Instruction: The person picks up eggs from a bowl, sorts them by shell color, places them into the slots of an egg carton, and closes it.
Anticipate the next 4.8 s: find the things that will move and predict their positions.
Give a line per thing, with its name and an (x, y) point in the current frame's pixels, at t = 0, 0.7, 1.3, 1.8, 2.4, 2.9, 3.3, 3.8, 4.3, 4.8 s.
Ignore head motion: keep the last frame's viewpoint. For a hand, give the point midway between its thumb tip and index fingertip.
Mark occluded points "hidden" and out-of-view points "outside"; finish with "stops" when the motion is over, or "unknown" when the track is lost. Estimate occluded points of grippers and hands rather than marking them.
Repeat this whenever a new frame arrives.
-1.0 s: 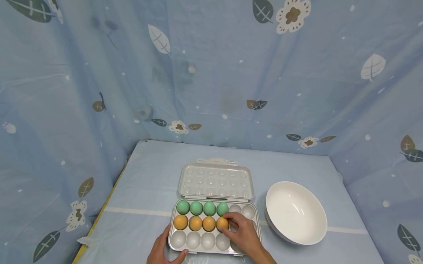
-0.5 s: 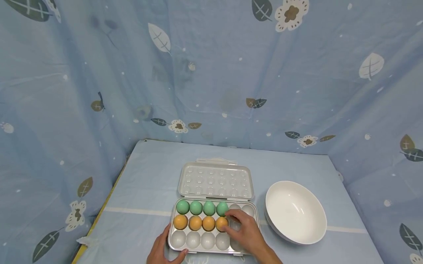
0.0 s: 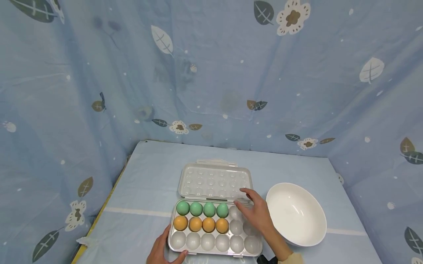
white plastic egg carton lid: (216, 182) (216, 182) (217, 183) (217, 182) (217, 178) (218, 177) (219, 178) (219, 185) (218, 192) (218, 203)
left hand: (178, 238) (178, 238) (178, 238) (178, 238) (178, 238) (178, 238) (177, 237) (172, 226) (169, 190) (172, 200)
right hand: (235, 197) (242, 171) (244, 170) (243, 171) (248, 165) (253, 170) (257, 178) (260, 190) (260, 201) (261, 214)

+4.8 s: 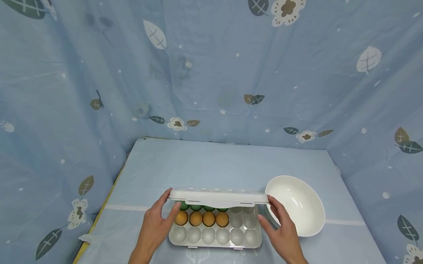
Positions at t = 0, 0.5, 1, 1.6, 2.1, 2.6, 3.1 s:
white plastic egg carton lid: (219, 197) (217, 206) (216, 217) stops
left hand: (173, 195) (174, 209) (186, 227) (208, 233) (213, 232) stops
right hand: (262, 205) (258, 213) (246, 230) (224, 234) (214, 234) stops

